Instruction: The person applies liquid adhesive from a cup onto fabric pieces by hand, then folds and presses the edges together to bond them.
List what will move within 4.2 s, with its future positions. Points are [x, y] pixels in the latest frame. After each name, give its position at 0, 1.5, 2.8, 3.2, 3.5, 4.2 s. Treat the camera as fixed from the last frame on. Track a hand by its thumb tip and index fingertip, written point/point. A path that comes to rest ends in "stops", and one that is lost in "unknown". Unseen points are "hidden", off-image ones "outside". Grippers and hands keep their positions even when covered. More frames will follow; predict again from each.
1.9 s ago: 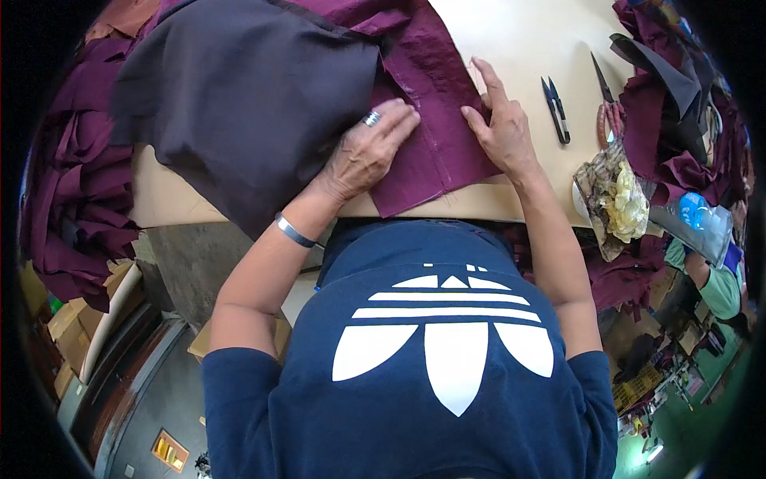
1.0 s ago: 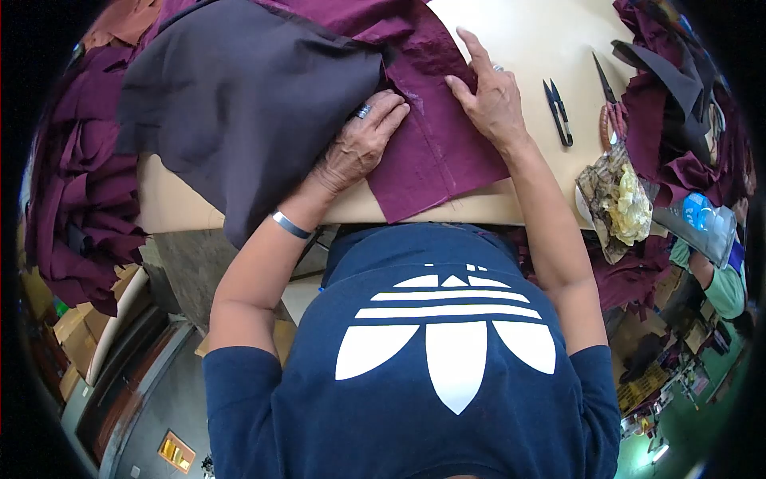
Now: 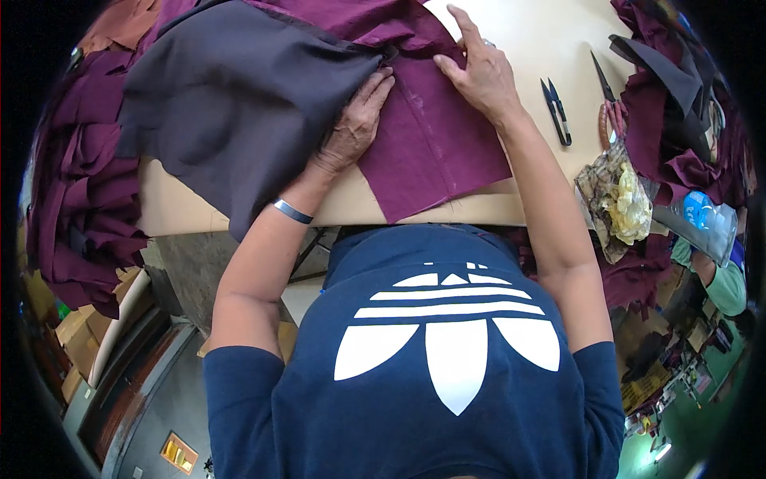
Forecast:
maroon fabric piece with dark lining: [309, 98] [308, 95] [304, 85] [305, 77] [304, 76] [303, 87]
left hand: [375, 100]/[399, 77] [375, 99]/[401, 80] [376, 31]/[380, 10] [377, 14]/[373, 10] [376, 16]/[373, 13] [384, 45]/[374, 12]
right hand: [446, 53]/[448, 4] [430, 113]/[440, 46] [401, 97]/[388, 79] [404, 96]/[387, 79] [398, 83]/[387, 67] [456, 201]/[440, 177]

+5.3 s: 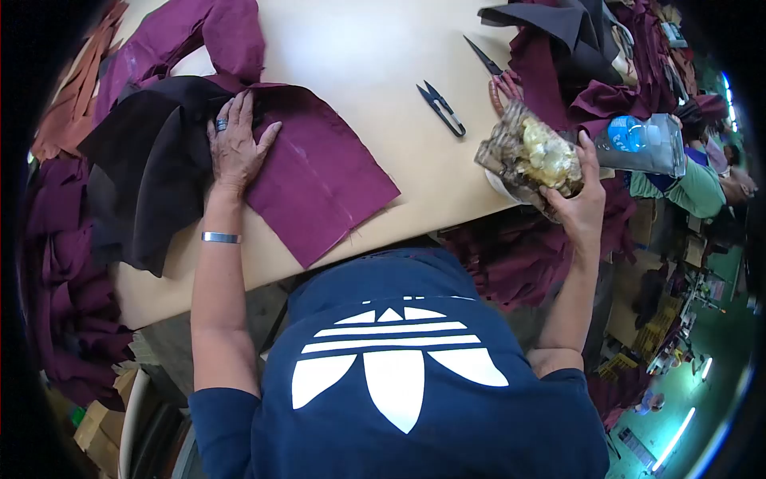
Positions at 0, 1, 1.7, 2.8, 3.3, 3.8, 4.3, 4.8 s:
glue-crusted cup cover: [531, 156] [465, 72] stops
right hand: [551, 184]/[583, 131] [511, 208]/[517, 172] [280, 148]/[261, 141] [303, 141]/[282, 137] [326, 175]/[299, 164] [511, 207]/[521, 170] [523, 223]/[530, 200] [322, 161]/[302, 157]

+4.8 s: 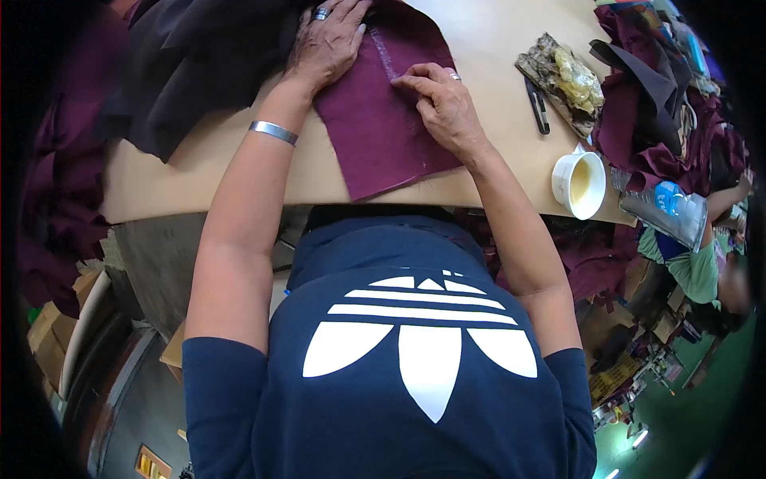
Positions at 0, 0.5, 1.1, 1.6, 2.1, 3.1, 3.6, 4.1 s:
maroon fabric piece with dark lining: [285, 62] [285, 68] [287, 65] [300, 58] [281, 59] [272, 60] [276, 60] [301, 57]
right hand: [420, 96]/[400, 82] [427, 132]/[407, 116] [438, 197]/[428, 176] [562, 220]/[579, 190] [542, 159]/[542, 140] [407, 91]/[384, 81] [396, 80]/[377, 63] [565, 205]/[582, 180]

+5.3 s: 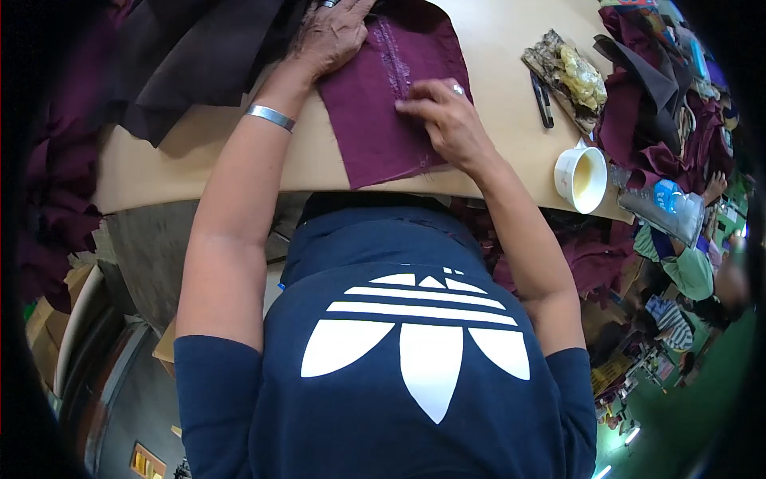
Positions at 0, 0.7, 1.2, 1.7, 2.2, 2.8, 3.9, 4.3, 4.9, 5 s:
maroon fabric piece with dark lining: [285, 54] [283, 50] [282, 47] [282, 47] [291, 46] [297, 45] [254, 34] [206, 47] [180, 107] [172, 109]
glue-crusted cup cover: [569, 78] [569, 78] [569, 78] [569, 78] [567, 76] [563, 71] [592, 182] [597, 181] stops
right hand: [425, 112]/[401, 103] [433, 173]/[418, 153] [401, 52]/[378, 37] [402, 45]/[382, 28] [586, 84]/[604, 61] [580, 84]/[607, 60] [594, 210]/[629, 192] [610, 213]/[656, 204] outside outside

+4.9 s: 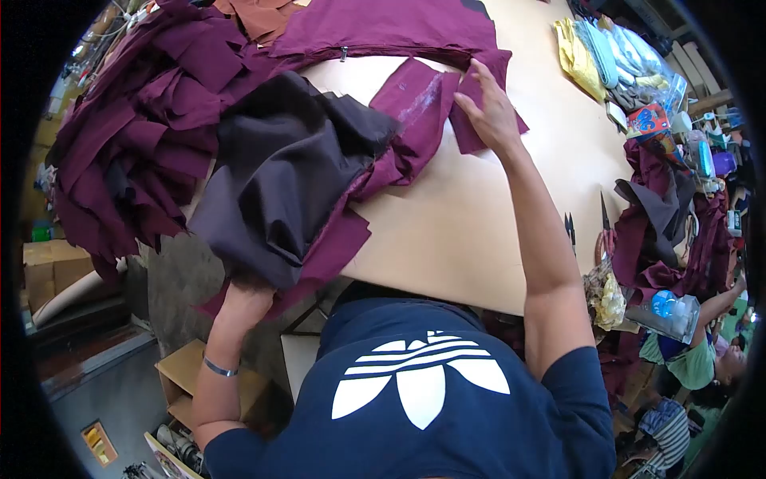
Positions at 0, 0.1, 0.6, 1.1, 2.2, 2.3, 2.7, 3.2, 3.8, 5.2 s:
maroon fabric piece with dark lining: [314, 186] [306, 184] [300, 178] [370, 118] [379, 157] [379, 157] [373, 141] [385, 150] [393, 156] [399, 158]
left hand: [268, 288]/[277, 271] [262, 286]/[269, 268] [261, 273]/[268, 253] [243, 125]/[256, 105] [415, 209]/[420, 209] [413, 209]/[424, 206] [401, 170]/[422, 163] [443, 255]/[459, 242] [468, 228]/[483, 219] [472, 229]/[477, 229]
right hand: [455, 94]/[474, 59] [429, 82]/[446, 51] [422, 82]/[420, 53] [553, 217]/[577, 195] [480, 170]/[489, 130] [478, 170]/[489, 135] [464, 158]/[468, 126] [487, 179]/[495, 147] [501, 208]/[510, 181] [504, 206]/[499, 184]

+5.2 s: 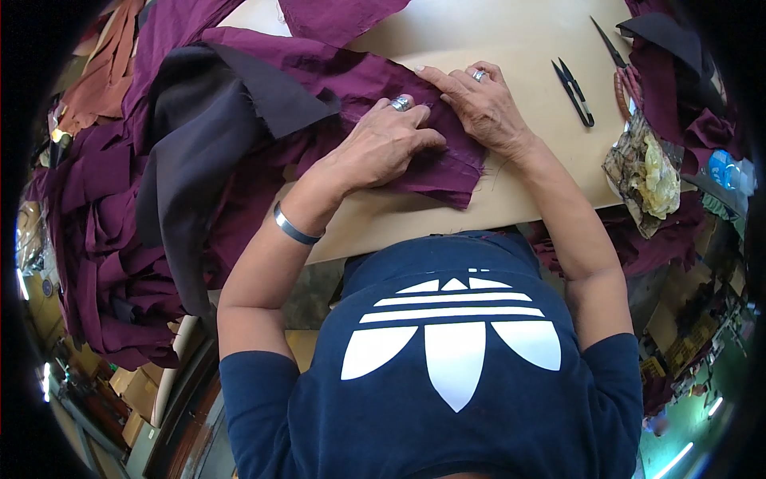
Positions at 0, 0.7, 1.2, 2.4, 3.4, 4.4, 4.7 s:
maroon fabric piece with dark lining: [269, 134] [272, 133] [272, 134] [274, 121] [267, 127] [273, 147] [277, 152]
left hand: [418, 146]/[426, 143] [447, 155]/[463, 153] [422, 148]/[426, 138] [357, 133]/[364, 124] [331, 129]/[344, 116] [434, 193]/[441, 178] [437, 187]/[456, 154]
right hand: [448, 93]/[418, 72] [448, 101]/[423, 68] [453, 94]/[423, 69] [455, 91]/[423, 68] [454, 90]/[423, 67] [459, 106]/[440, 73] [461, 111]/[444, 76]

